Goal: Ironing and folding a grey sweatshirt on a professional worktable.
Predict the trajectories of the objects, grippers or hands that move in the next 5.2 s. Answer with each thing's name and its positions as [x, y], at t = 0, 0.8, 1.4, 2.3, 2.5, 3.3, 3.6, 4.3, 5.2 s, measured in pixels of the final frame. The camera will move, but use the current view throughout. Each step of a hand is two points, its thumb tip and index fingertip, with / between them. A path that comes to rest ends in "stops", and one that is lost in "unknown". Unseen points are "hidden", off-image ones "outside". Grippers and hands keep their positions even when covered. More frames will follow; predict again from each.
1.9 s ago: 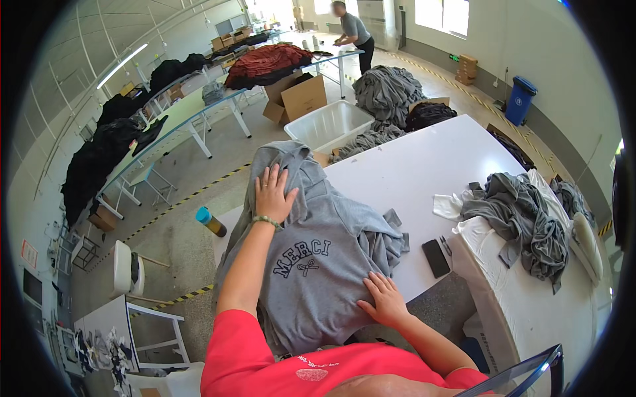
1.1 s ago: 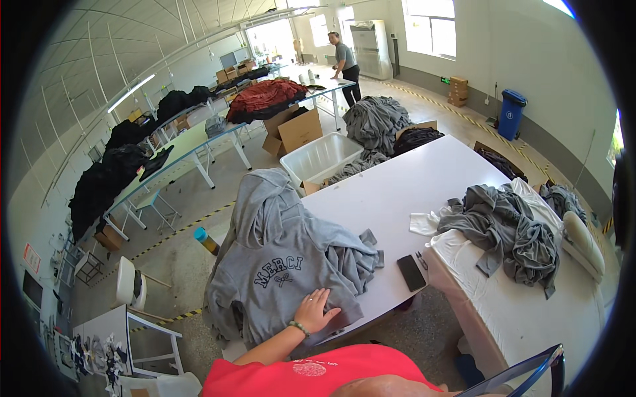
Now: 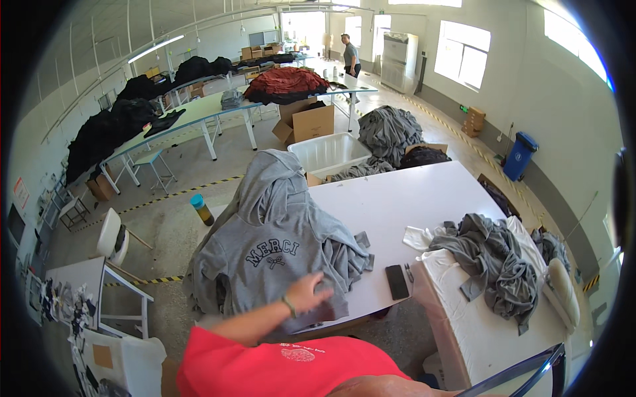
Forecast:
grey hooded sweatshirt: [511, 286] [511, 286] [511, 286] [511, 286] [511, 286] [511, 286] [511, 286] [546, 290] [568, 326]
left hand: [333, 294]/[322, 272] [379, 298]/[385, 277] [370, 352]/[381, 350] [365, 336]/[367, 337] [378, 346]/[378, 346] [427, 343]/[425, 340] [463, 306]/[462, 303] [540, 301]/[547, 300] [563, 290]/[568, 286]
right hand: [396, 375]/[399, 377] [389, 363]/[393, 366] [392, 367]/[393, 370] [390, 383]/[390, 385] [396, 383]/[395, 384] [483, 371]/[495, 364] [477, 376]/[493, 375] [480, 377]/[491, 377] unknown

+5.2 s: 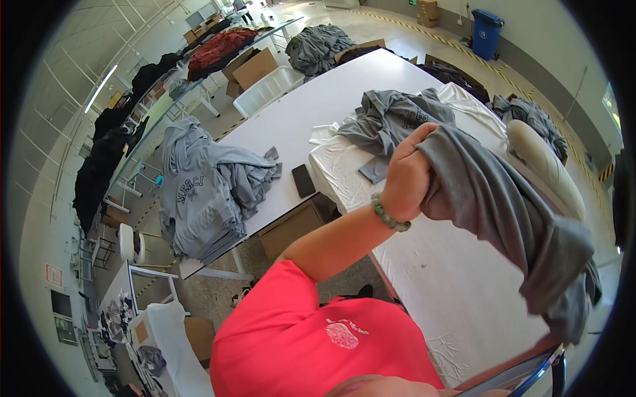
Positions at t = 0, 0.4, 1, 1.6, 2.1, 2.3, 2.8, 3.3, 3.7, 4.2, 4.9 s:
grey hooded sweatshirt: [507, 213] [461, 302] [466, 311] [547, 358] [461, 283] [461, 283] [487, 316] [499, 322] [536, 300] [532, 285] [505, 294]
left hand: [440, 139]/[451, 130] [440, 212]/[447, 202] [451, 305]/[464, 297] [552, 240]/[563, 231] [444, 307]/[453, 303] [454, 306]/[464, 305] [482, 295]/[486, 293] [494, 280]/[502, 277] [536, 222]/[542, 224] [509, 257]/[525, 254] [490, 304]/[496, 302]
right hand: [566, 323]/[574, 310] [512, 371]/[517, 364] [494, 378]/[493, 375] unknown

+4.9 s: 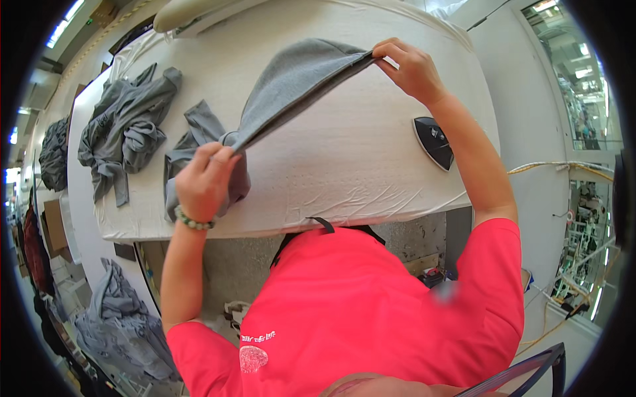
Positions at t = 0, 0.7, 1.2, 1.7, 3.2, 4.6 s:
grey hooded sweatshirt: [248, 124] [275, 173] [279, 172] [280, 179] [278, 180] [247, 176]
black steam iron with wooden handle: [433, 142] [433, 142] [433, 142] [433, 142] [383, 147] [325, 147]
left hand: [235, 159]/[230, 152] [337, 172]/[346, 159] [370, 165]/[369, 138] unknown
right hand: [377, 61]/[380, 59] [376, 126]/[377, 123] [372, 142]/[371, 130] [385, 149]/[382, 130] [384, 142]/[383, 132] [325, 154]/[339, 141]

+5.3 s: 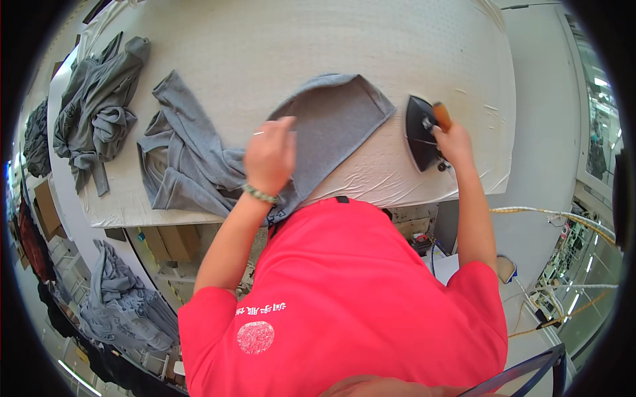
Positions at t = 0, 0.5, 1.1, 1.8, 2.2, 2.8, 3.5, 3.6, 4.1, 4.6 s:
grey hooded sweatshirt: [238, 154] [229, 161] [208, 177] [188, 197] [177, 142] [253, 66] [224, 103] [230, 102] [233, 101] [256, 144]
black steam iron with wooden handle: [426, 132] [437, 138] [253, 145] [465, 110] [472, 113] stops
left hand: [300, 133]/[299, 118] [275, 173]/[272, 172] [223, 246]/[223, 238] [576, 132]/[553, 101] [166, 373]/[136, 355] [82, 252]/[73, 228] [207, 142]/[208, 140] [190, 151]/[192, 149] [206, 132]/[204, 135] [194, 184]/[169, 155]
right hand: [432, 123]/[439, 126] [439, 130]/[446, 130] [267, 134]/[270, 126] [466, 84]/[475, 74] [429, 52]/[392, 51] outside [440, 126]/[440, 122] [442, 128]/[444, 122] [408, 137]/[410, 137] [469, 166]/[465, 155]

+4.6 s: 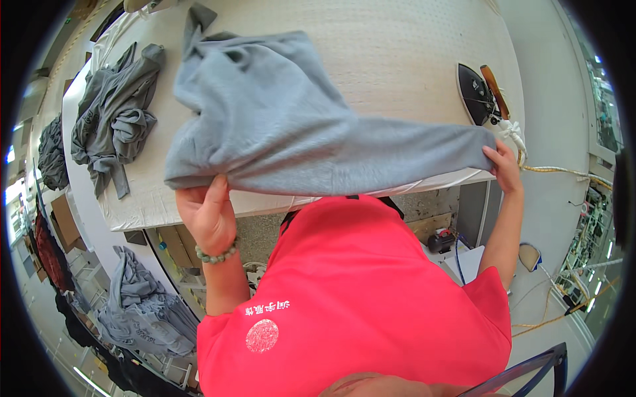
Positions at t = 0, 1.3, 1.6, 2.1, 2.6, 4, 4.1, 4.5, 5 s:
grey hooded sweatshirt: [278, 124] [265, 118] [265, 114] [262, 110] [271, 111] [301, 115] [303, 115] [299, 117] [294, 124]
black steam iron with wooden handle: [481, 95] [481, 95] [481, 95] [481, 95] [481, 95] [474, 96] [469, 95] [455, 125] [445, 121]
left hand: [219, 165]/[194, 140] [271, 178]/[264, 177] [338, 163]/[343, 146] [337, 137]/[332, 116] [390, 136]/[391, 114] [428, 136]/[426, 112] [430, 137]/[427, 112] [429, 138]/[426, 111] [412, 131]/[416, 113]
right hand: [483, 145]/[478, 136] [437, 132]/[427, 120] [409, 156]/[405, 135] [376, 142]/[368, 121] [440, 124]/[442, 113] [484, 91]/[488, 84] [482, 89]/[486, 82] [469, 122]/[466, 105] [452, 122]/[452, 109]

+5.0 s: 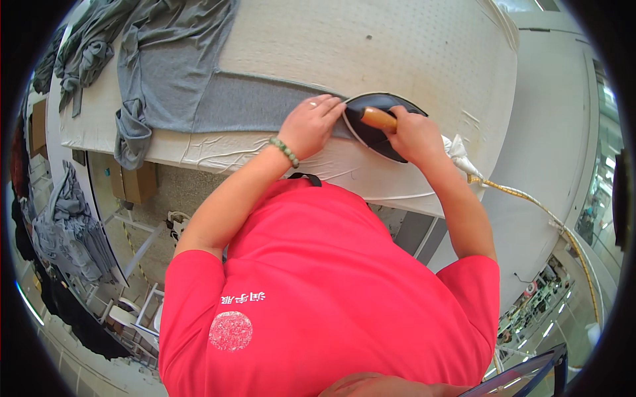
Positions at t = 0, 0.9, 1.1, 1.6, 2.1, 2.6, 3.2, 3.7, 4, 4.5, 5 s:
grey hooded sweatshirt: [189, 79] [188, 88] [185, 87] [181, 84] [193, 58] [158, 124] [143, 149] [125, 113] [165, 106] [168, 108] [172, 98]
black steam iron with wooden handle: [383, 124] [261, 78] [270, 74] [257, 84] [438, 115] stops
left hand: [332, 121]/[343, 102] [191, 130]/[194, 131] [199, 125]/[204, 133] [199, 130]/[202, 139] [141, 95]/[151, 92] [66, 203]/[78, 166] [57, 224]/[60, 202] [83, 75]/[85, 74] [179, 63]/[179, 48] [187, 72]/[185, 65] [195, 42]/[193, 38]
right hand: [388, 127]/[395, 114] [268, 64]/[275, 48] [278, 61]/[286, 49] [263, 78]/[276, 62] [444, 106]/[452, 111] [367, 48]/[374, 34] [313, 42]/[311, 34] [383, 116]/[383, 116] [345, 136]/[352, 141] [323, 140]/[331, 132] [348, 113]/[355, 99]

